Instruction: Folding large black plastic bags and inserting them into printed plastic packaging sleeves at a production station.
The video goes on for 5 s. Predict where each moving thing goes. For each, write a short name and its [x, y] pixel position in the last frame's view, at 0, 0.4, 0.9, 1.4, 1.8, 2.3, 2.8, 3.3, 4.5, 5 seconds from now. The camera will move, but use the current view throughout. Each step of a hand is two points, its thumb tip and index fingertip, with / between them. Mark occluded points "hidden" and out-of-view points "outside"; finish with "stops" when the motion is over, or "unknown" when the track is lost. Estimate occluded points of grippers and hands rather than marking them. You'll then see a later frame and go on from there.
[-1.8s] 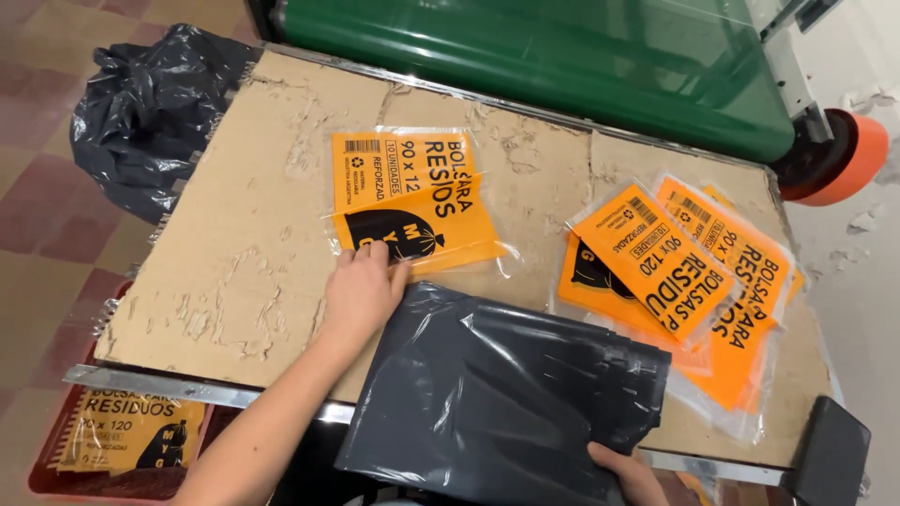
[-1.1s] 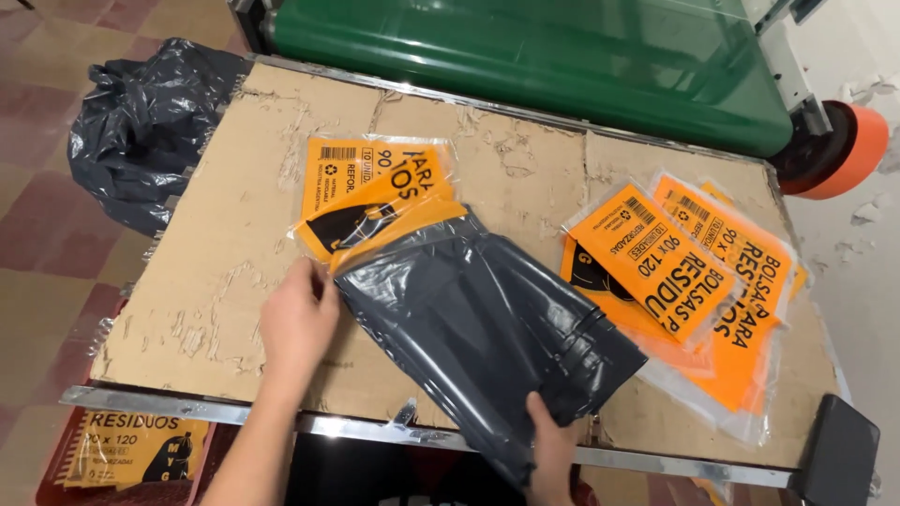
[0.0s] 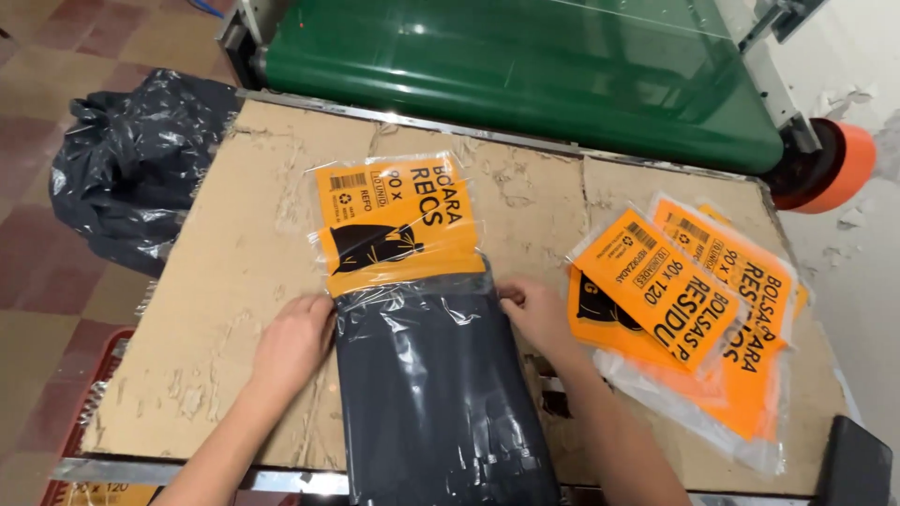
black plastic bag stack: [433, 394] [433, 394] [433, 394] [450, 476] outside hidden outside hidden hidden hidden
orange printed packaging sleeve: [398, 225] [401, 229] [442, 294] [437, 360] [412, 390] outside outside hidden hidden hidden
black plastic bag stack: hidden hidden hidden hidden hidden hidden hidden hidden [481, 95] [428, 310]
orange printed packaging sleeve: [655, 288] [655, 288] [655, 288] [655, 288] [655, 288] [655, 288] [655, 288] [655, 288] [654, 300] [679, 321]
left hand: [333, 316]/[329, 311] [336, 321]/[333, 315] [355, 394]/[351, 414] [351, 499]/outside outside unknown
right hand: [501, 298]/[494, 282] [500, 298]/[497, 298] [552, 393]/[553, 398] [553, 464]/[553, 466] [527, 476]/[538, 490] outside outside [459, 344]/[464, 349] [657, 333]/[653, 318] [670, 450]/[653, 425]

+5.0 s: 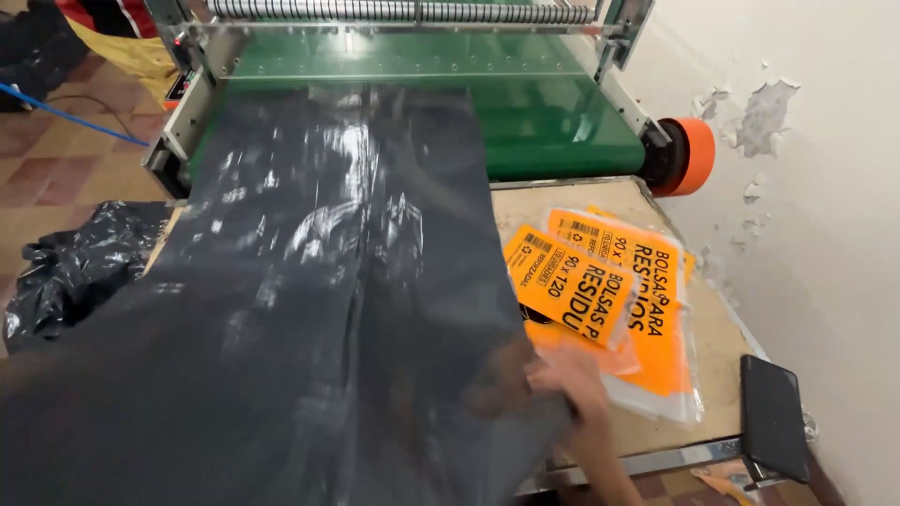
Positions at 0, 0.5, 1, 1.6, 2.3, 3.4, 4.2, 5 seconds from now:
black plastic bag stack: [323, 316] [322, 291] [341, 256] [355, 334] [341, 344] [355, 292] [350, 335] [368, 363]
right hand: [542, 382]/[534, 370] [577, 328]/[578, 315] [532, 317]/[543, 311] [581, 398]/[596, 369] [464, 410]/[472, 362] [478, 204]/[506, 195] [497, 277]/[505, 266] [483, 262]/[475, 246]

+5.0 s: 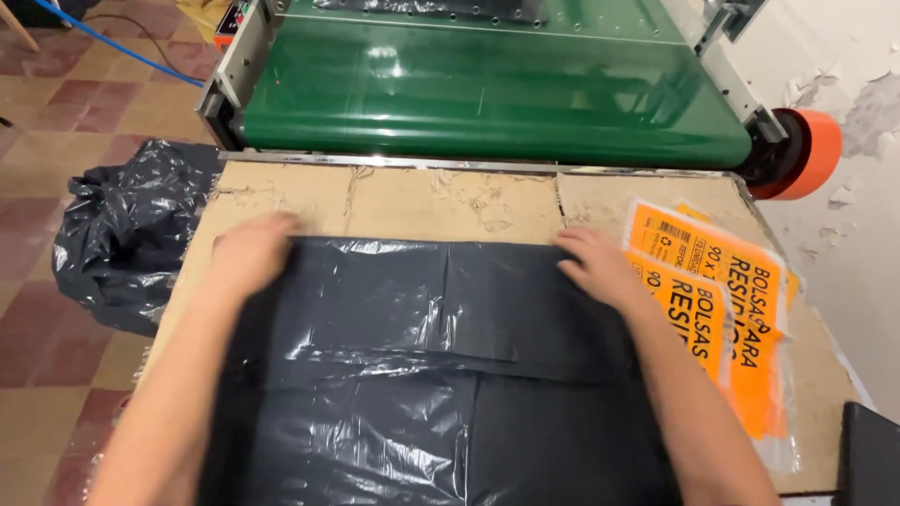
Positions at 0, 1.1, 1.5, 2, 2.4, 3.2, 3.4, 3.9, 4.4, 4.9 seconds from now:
black plastic bag stack: [436, 365] [433, 340] [414, 380] [413, 393] [422, 375] [408, 429] [461, 433] [535, 383] [558, 381] [611, 427]
left hand: [273, 254]/[289, 228] [154, 265]/[167, 245] [193, 452]/[211, 406] [301, 458]/[299, 407] [430, 385]/[417, 337] outside [392, 429]/[396, 448] [436, 372]/[419, 383] [482, 360]/[455, 342] [596, 399]/[608, 380]
right hand: [566, 267]/[558, 247] [675, 256]/[655, 236] [632, 426]/[604, 395] [568, 453]/[566, 406] [426, 358]/[447, 310] outside/[357, 480] outside/[397, 487] [580, 476]/[576, 472] [488, 498]/[494, 413] [692, 403]/[751, 340]

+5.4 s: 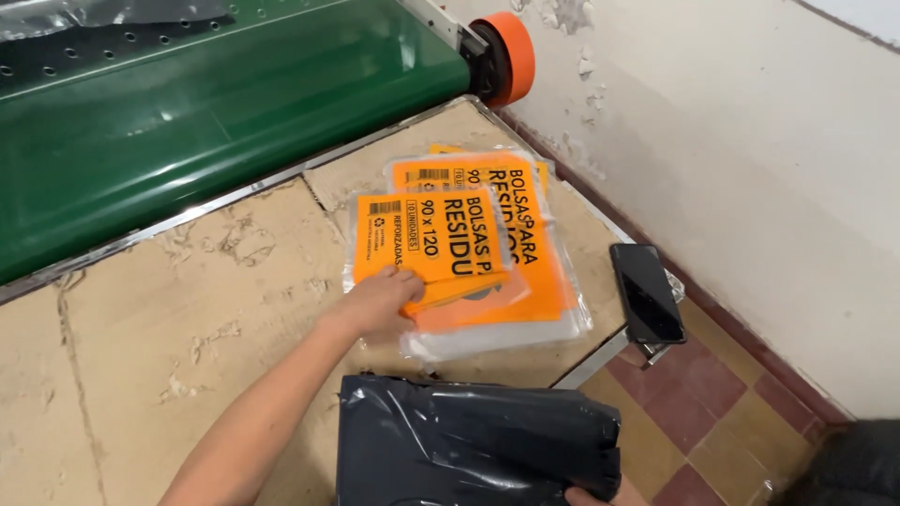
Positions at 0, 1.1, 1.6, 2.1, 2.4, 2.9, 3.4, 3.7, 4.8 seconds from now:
black plastic bag stack: [478, 447] [427, 260] [434, 258] outside [407, 478] [405, 465] [387, 486] [396, 467] [381, 476]
orange printed packaging sleeve: [429, 250] [248, 315] [104, 424] [102, 426] [105, 428] [115, 412] [111, 415] [110, 410] [108, 420]
left hand: [415, 325]/[415, 305] [95, 459]/[100, 449] outside [164, 503]/outside outside/[169, 501] outside/[193, 500] outside [207, 480]/[199, 485] outside/[174, 481]
right hand: [567, 483]/[570, 441] [451, 284]/[463, 264] [495, 296]/[513, 263] [453, 475]/[465, 436] [489, 457]/[501, 413] [483, 446]/[505, 407] [459, 452]/[482, 408] [467, 444]/[493, 396] [430, 419]/[436, 389]

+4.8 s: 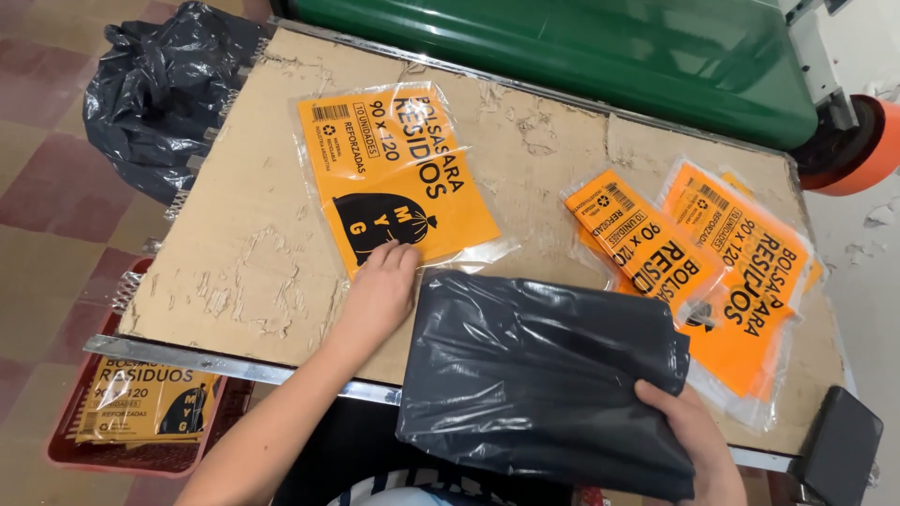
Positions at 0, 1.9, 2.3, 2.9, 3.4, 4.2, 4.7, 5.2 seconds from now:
black plastic bag stack: [546, 379] [474, 415] outside outside hidden hidden hidden hidden
orange printed packaging sleeve: [398, 183] [475, 303] outside outside hidden hidden hidden hidden
black plastic bag stack: hidden outside outside outside outside [500, 16] [474, 202] [489, 166]
left hand: [400, 281]/[411, 256] [383, 407]/[362, 426] outside outside [305, 203]/[305, 205] [291, 20]/[291, 58] [135, 262]/[167, 251] [236, 129]/[255, 156]
right hand: [636, 378]/[635, 360] [580, 377]/[602, 330] outside [454, 205]/[449, 208] [567, 49]/[538, 78] [611, 60]/[606, 64] unknown

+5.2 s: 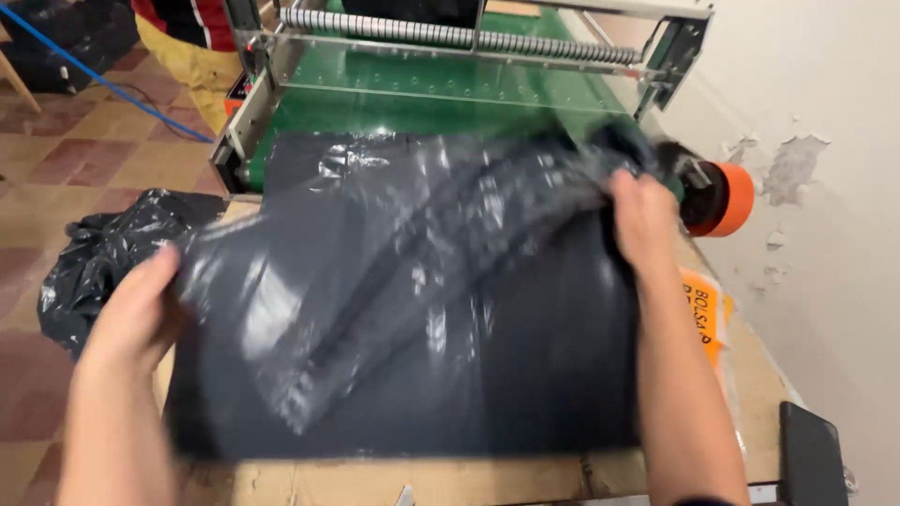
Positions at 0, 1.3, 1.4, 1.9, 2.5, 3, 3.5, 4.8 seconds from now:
black plastic bag stack: [415, 295] [418, 274] [416, 315] [399, 320] [403, 326] [399, 307] [396, 289] [403, 319]
left hand: [194, 315]/[212, 332] [196, 371]/[186, 397] [165, 433]/[145, 464] [433, 482]/[426, 426] [340, 369]/[321, 325] [331, 267]/[305, 246] [388, 251]/[383, 231] [241, 272]/[243, 244]
right hand: [642, 210]/[653, 233] [626, 347]/[628, 352] [638, 392]/[645, 398] [419, 498]/[419, 431] [481, 360]/[495, 319] [502, 269]/[522, 252] [517, 209]/[549, 212] [548, 284]/[546, 280]

